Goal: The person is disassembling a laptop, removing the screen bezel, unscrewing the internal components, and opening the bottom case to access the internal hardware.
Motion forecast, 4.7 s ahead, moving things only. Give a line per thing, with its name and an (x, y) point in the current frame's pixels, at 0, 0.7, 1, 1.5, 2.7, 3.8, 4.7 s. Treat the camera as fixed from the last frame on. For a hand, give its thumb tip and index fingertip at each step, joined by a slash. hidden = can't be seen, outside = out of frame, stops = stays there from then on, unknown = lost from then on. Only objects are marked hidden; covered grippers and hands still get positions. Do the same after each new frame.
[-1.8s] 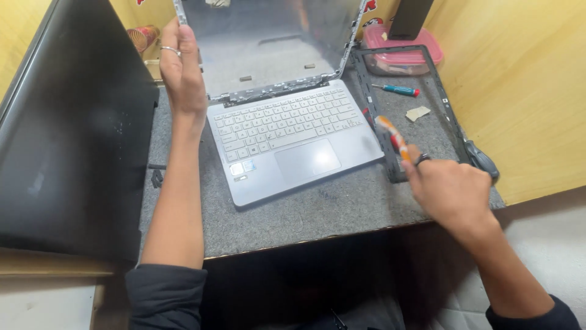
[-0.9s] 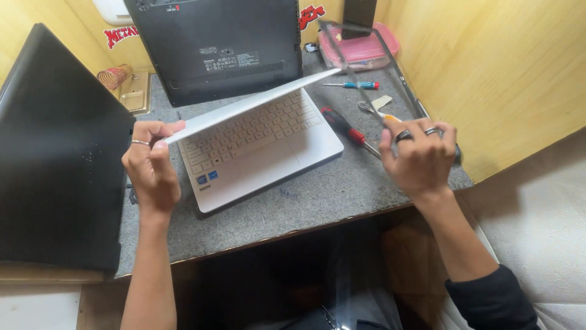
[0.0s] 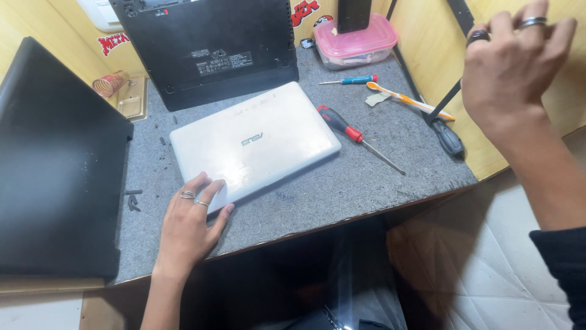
white ASUS laptop: (255, 144) (250, 135) (240, 117) (213, 112) (246, 164) (254, 166) (254, 166)
black screen bezel: (462, 50) (431, 42) stops
small blue screwdriver: (353, 80) (353, 80) (353, 80) (353, 80) (353, 80) (269, 79) (240, 193)
small white access panel: hidden hidden hidden (211, 132) (242, 169) stops
white laptop bottom cover: hidden hidden hidden (213, 102) (246, 154) (258, 164) (258, 164)
left hand: (229, 209)/(221, 184) (228, 192)/(217, 165) (182, 148)/(173, 138) (90, 55)/(111, 78) (183, 113)/(174, 135) (224, 125)/(219, 117) (227, 125)/(219, 117)
right hand: (494, 14)/(493, 39) (333, 157)/(327, 120) (308, 94)/(303, 91) (262, 72)/(260, 43) (291, 64)/(299, 64) (293, 80)/(283, 75) (253, 186)/(264, 194)

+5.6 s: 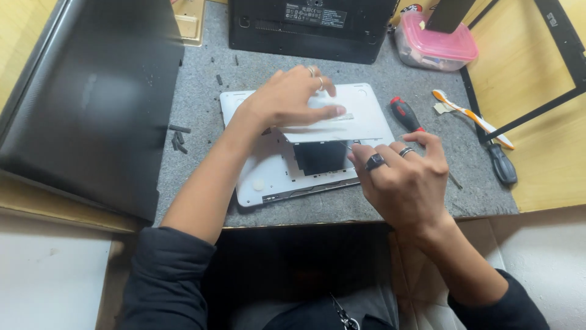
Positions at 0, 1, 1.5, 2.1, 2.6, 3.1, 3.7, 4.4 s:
small blue screwdriver: (357, 151) (393, 119) (398, 117) (411, 107) (431, 107) (427, 209) (431, 213) (434, 197)
small white access panel: (322, 128) (264, 32) (279, 40) (283, 46) (288, 48) stops
white laptop bottom cover: (293, 151) (293, 151) (293, 151) (293, 151) (335, 133) (339, 140) stops
left hand: (343, 110)/(333, 98) (246, 34)/(238, 23) (246, 34)/(251, 13) (304, 73)/(290, 63) (340, 186)/(337, 160) (344, 179)/(333, 165) (365, 178)/(357, 163) (371, 173)/(354, 161)
right hand: (352, 145)/(360, 160) (386, 106)/(384, 105) (388, 107)/(387, 102) (405, 114)/(406, 104) (415, 108)/(418, 96) (406, 209)/(405, 199) (406, 210)/(407, 198) (412, 198)/(411, 192)

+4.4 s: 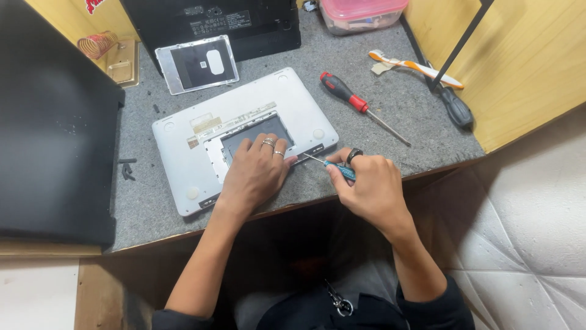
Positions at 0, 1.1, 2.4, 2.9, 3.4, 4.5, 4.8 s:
white ASUS laptop: (244, 139) (247, 138) (248, 138) (248, 138) (248, 138) (246, 155) (248, 153)
small blue screwdriver: (334, 166) (312, 161) (343, 139) (346, 140) (349, 139) (500, 242) (464, 249)
white laptop bottom cover: (244, 134) (246, 134) hidden hidden (188, 39) (173, 34) (173, 34)
right hand: (332, 170)/(334, 165) (312, 166)/(318, 159) (336, 134)/(335, 125) (338, 137)/(340, 126) (341, 135)/(343, 126) (499, 249)/(509, 242) (463, 252)/(468, 244)

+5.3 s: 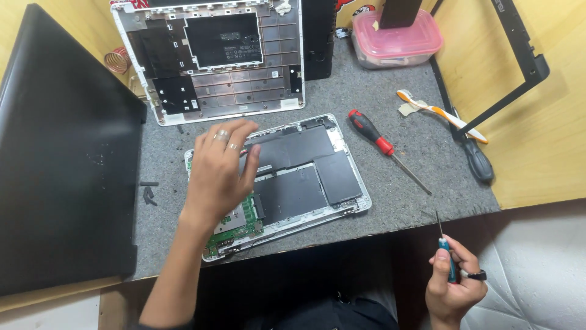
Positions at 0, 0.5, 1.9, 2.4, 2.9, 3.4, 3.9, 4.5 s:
small blue screwdriver: (445, 249) (457, 210) hidden (390, 137) stops
red and black screwdriver: (384, 146) (384, 146) (385, 124) (390, 100) (388, 86) (386, 87) (391, 89) (394, 93)
left hand: (258, 147)/(256, 127) (247, 271)/(257, 267) (210, 210)/(214, 203) (297, 164)/(297, 152) (351, 142)/(353, 138) stops
right hand: (445, 249)/(448, 237) (458, 216)/(461, 207) (380, 128)/(389, 117) (391, 91)/(397, 85) (396, 82)/(385, 77) (395, 83)/(384, 78) (401, 86)/(389, 79) (405, 91)/(398, 77)

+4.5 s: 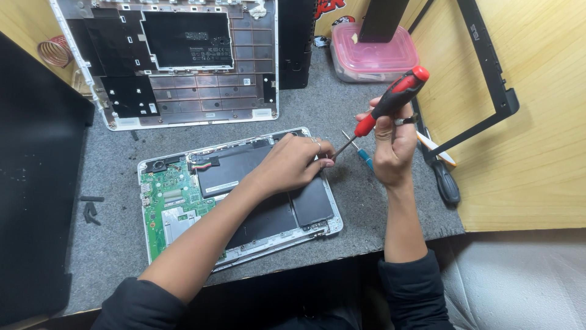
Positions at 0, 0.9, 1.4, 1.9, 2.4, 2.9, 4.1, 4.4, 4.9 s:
red and black screwdriver: (374, 117) (364, 131) (352, 126) (341, 131) (357, 142) (352, 125) (355, 136) (353, 132) (359, 134)
left hand: (332, 163)/(331, 162) (328, 169)/(322, 164) (328, 168)/(318, 163) (324, 171)/(317, 165) (338, 165)/(334, 167) (334, 154)/(350, 152) (340, 168)/(331, 160) (339, 173)/(336, 152) (339, 168)/(333, 160)
right hand: (385, 116)/(378, 100) (359, 87)/(403, 97) (364, 106)/(406, 98) (332, 107)/(376, 101) (390, 133)/(354, 127) (360, 101)/(342, 83) (369, 125)/(348, 82) (363, 125)/(350, 76) (366, 138)/(354, 88)

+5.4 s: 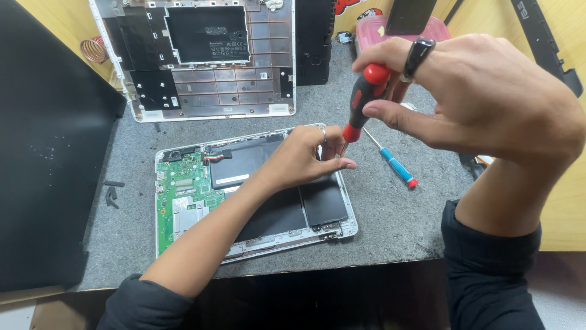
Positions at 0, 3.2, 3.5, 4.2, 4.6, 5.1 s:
red and black screwdriver: (356, 121) hidden (298, 113) (196, 157) (224, 145) (229, 145)
left hand: (356, 168)/(339, 155) (140, 189)/(134, 189) (139, 193)/(132, 188) (226, 196)/(228, 188) (246, 186)/(242, 190) (248, 188)/(247, 187)

